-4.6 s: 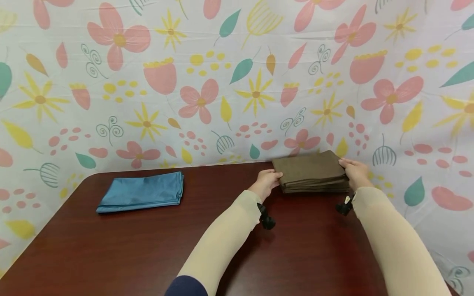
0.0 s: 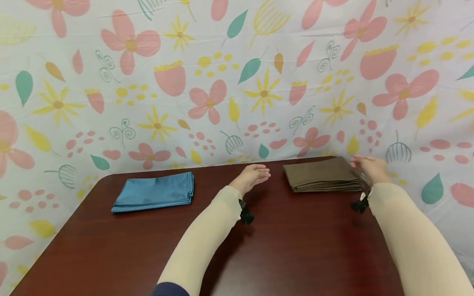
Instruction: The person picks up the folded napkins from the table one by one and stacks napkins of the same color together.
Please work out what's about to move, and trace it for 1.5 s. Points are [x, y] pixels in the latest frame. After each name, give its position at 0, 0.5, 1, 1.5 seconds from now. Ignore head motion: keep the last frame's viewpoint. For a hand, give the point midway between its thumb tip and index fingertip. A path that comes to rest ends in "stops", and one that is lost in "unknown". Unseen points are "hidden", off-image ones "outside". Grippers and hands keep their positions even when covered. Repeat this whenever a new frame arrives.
left hand: [275, 169] [267, 163] [258, 157] unknown
right hand: [360, 158] [340, 151] [324, 142] unknown

